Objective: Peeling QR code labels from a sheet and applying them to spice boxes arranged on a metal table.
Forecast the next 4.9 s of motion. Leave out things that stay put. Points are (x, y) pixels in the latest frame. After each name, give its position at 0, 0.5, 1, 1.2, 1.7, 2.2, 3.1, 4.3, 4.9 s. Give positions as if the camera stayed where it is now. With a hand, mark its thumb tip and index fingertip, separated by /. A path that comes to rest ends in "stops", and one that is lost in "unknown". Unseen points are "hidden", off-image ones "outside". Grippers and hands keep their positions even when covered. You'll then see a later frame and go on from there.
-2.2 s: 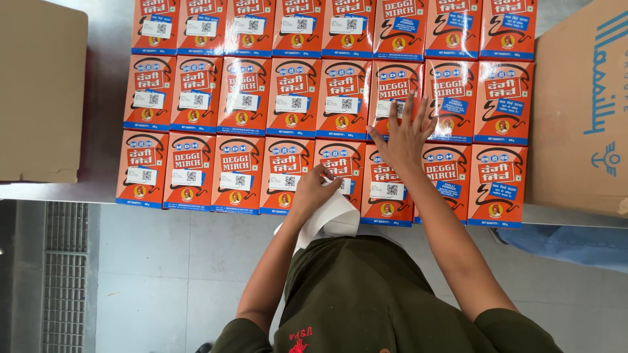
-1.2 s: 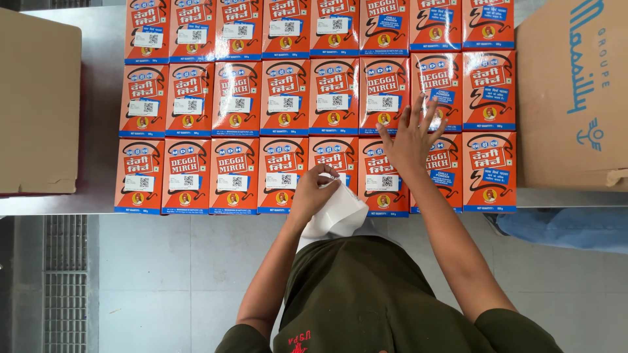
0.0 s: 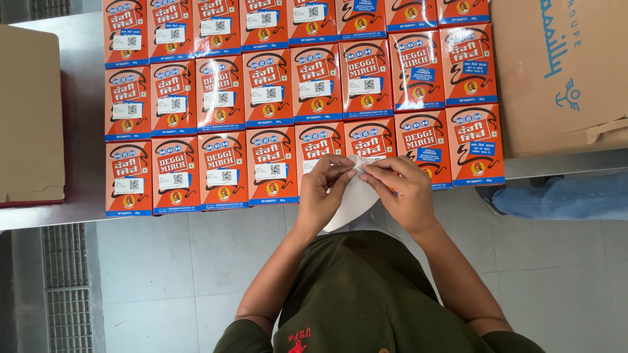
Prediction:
white label backing strip: (353, 202) (356, 200) (358, 198) (358, 199) (359, 195) (359, 192) (360, 191) (353, 192) (335, 221)
white QR code label: (359, 167) (356, 168) (358, 170) (358, 170) (366, 168) (374, 165) (391, 159) (403, 156) (395, 151)
left hand: (352, 173)/(348, 165) (355, 179)/(353, 171) (356, 181)/(356, 174) (356, 181)/(354, 173) (351, 180)/(348, 170) (348, 179)/(346, 170) (346, 176)/(342, 168) (333, 178)/(337, 170) (366, 181)/(369, 180)
right hand: (363, 177)/(365, 164) (364, 179)/(366, 169) (365, 179)/(368, 174) (365, 178)/(368, 173) (376, 170)/(377, 165) (389, 163)/(389, 158) (409, 152)/(412, 148) (421, 147)/(424, 144) (404, 155)/(408, 150)

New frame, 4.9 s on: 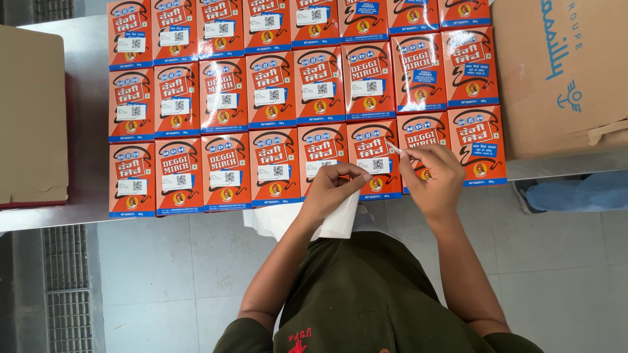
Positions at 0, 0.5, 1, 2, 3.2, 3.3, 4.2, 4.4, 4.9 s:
white label backing strip: (336, 220) (338, 212) (342, 213) (327, 206) (348, 168) (355, 157) (351, 106) (351, 98) (353, 85)
white QR code label: (395, 149) (384, 163) (383, 160) (372, 159) (388, 105) (395, 92) (386, 12) (383, 5) outside
left hand: (367, 179)/(369, 179) (375, 167)/(381, 164) (372, 166)/(377, 164) (362, 164)/(363, 163) (367, 118)/(362, 118) (374, 108)/(370, 108) (369, 33)/(365, 35) (367, 24)/(363, 27) (364, 16)/(360, 19)
right hand: (404, 153)/(408, 149) (388, 165)/(393, 162) (383, 173)/(385, 169) (392, 162)/(379, 164) (409, 114)/(412, 111) (414, 101)/(417, 99) (400, 24)/(400, 24) (396, 15)/(398, 14) (391, 6)/(393, 6)

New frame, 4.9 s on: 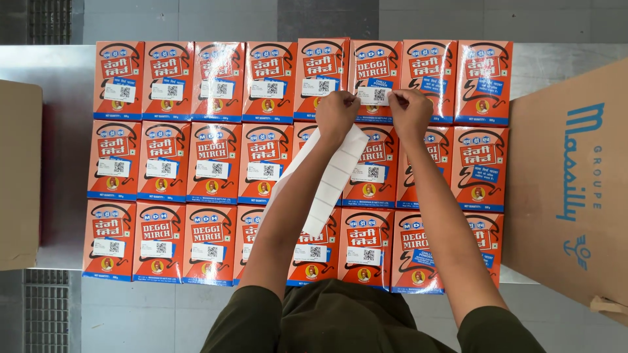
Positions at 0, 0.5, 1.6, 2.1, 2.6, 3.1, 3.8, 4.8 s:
white label backing strip: (336, 175) (336, 174) (328, 186) (310, 206) (310, 214) (311, 231) (316, 240) (332, 270)
left hand: (357, 100)/(353, 100) (356, 98)/(353, 99) (344, 124)/(331, 120) (311, 177)/(316, 169) (306, 188)/(313, 179) (313, 205)/(314, 189) (322, 218)/(315, 191) (330, 254)/(327, 234)
right hand: (391, 93)/(393, 92) (388, 92)/(391, 92) (372, 99)/(393, 85) (347, 104)/(368, 83) (365, 113)/(378, 92) (381, 108)/(398, 92) (369, 120)/(385, 104) (360, 255)/(381, 233)

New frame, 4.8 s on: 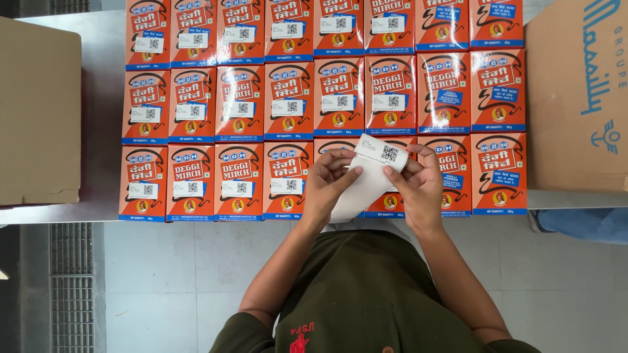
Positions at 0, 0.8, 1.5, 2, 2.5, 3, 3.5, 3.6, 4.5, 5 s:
white label backing strip: (361, 188) (361, 202) (358, 211) (359, 213) (362, 213) (363, 209) (368, 199) (368, 200) (369, 194) (368, 194)
white QR code label: (381, 151) (376, 162) (358, 165) (359, 164) (370, 167) (383, 167) (393, 167) (394, 166) (406, 161) (414, 160)
left hand: (359, 171)/(354, 154) (364, 177)/(365, 169) (365, 184)/(366, 177) (366, 184)/(368, 176) (369, 185)/(371, 177) (369, 184)/(367, 175) (367, 183)/(364, 175) stops
right hand: (388, 169)/(406, 147) (373, 181)/(379, 167) (373, 186)/(374, 175) (376, 186)/(375, 176) (379, 182)/(379, 175) (393, 173)/(395, 166) (403, 168)/(406, 162) (405, 167)/(408, 163) (424, 161)/(427, 155) (434, 158)/(437, 154)

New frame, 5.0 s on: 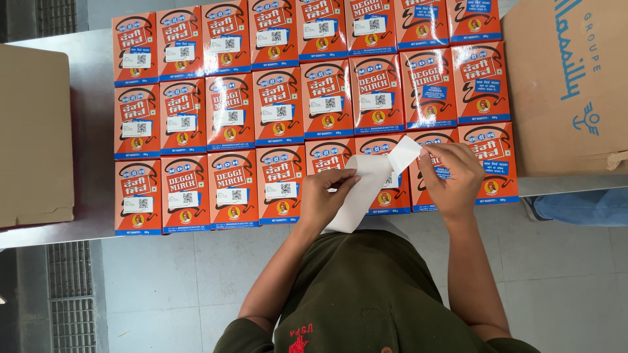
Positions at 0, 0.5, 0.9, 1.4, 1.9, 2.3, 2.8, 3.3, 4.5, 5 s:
white label backing strip: (362, 191) (361, 190) (357, 178) (337, 216) (321, 235) (329, 236) (364, 243) (383, 245) (387, 241) (386, 217)
white QR code label: (404, 154) (413, 150) (415, 152) (398, 174) (351, 205) (353, 206) (409, 207) (429, 204) (435, 195) (423, 176)
left hand: (356, 179)/(355, 170) (355, 178)/(354, 170) (344, 176)/(336, 165) (326, 189)/(333, 181) (353, 197)/(359, 195) (360, 199)/(365, 199) (395, 198)/(395, 199) (409, 197)/(408, 197) (400, 192)/(395, 192) (396, 173)/(391, 176)
right hand: (423, 151)/(426, 146) (430, 149)/(433, 145) (432, 152)/(436, 147) (418, 169)/(422, 166) (372, 196)/(376, 193) (365, 213)/(369, 210) (418, 208)/(423, 202) (437, 193)/(420, 192) (437, 186)/(434, 183) (427, 170)/(432, 170)

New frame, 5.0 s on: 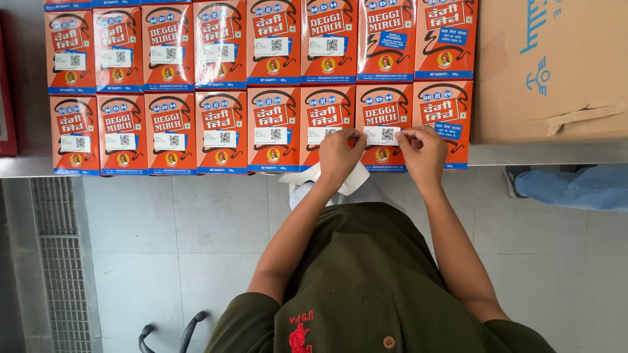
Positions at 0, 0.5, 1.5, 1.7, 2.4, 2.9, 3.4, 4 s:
white label backing strip: (351, 179) (354, 177) (355, 178) (356, 177) (355, 177) (346, 187) (340, 197) (346, 195)
left hand: (365, 136)/(360, 139) (364, 135)/(359, 138) (365, 136)/(358, 142) (367, 136)/(360, 142) (366, 136)/(354, 144) (349, 146)/(338, 146) (341, 160)/(332, 154) (343, 167)/(348, 159)
right hand: (397, 134)/(402, 135) (395, 132)/(402, 132) (392, 134)/(400, 134) (393, 134)/(401, 134) (380, 153)/(403, 129) (359, 158)/(371, 130) (394, 155)/(412, 133) (370, 216)/(363, 217)

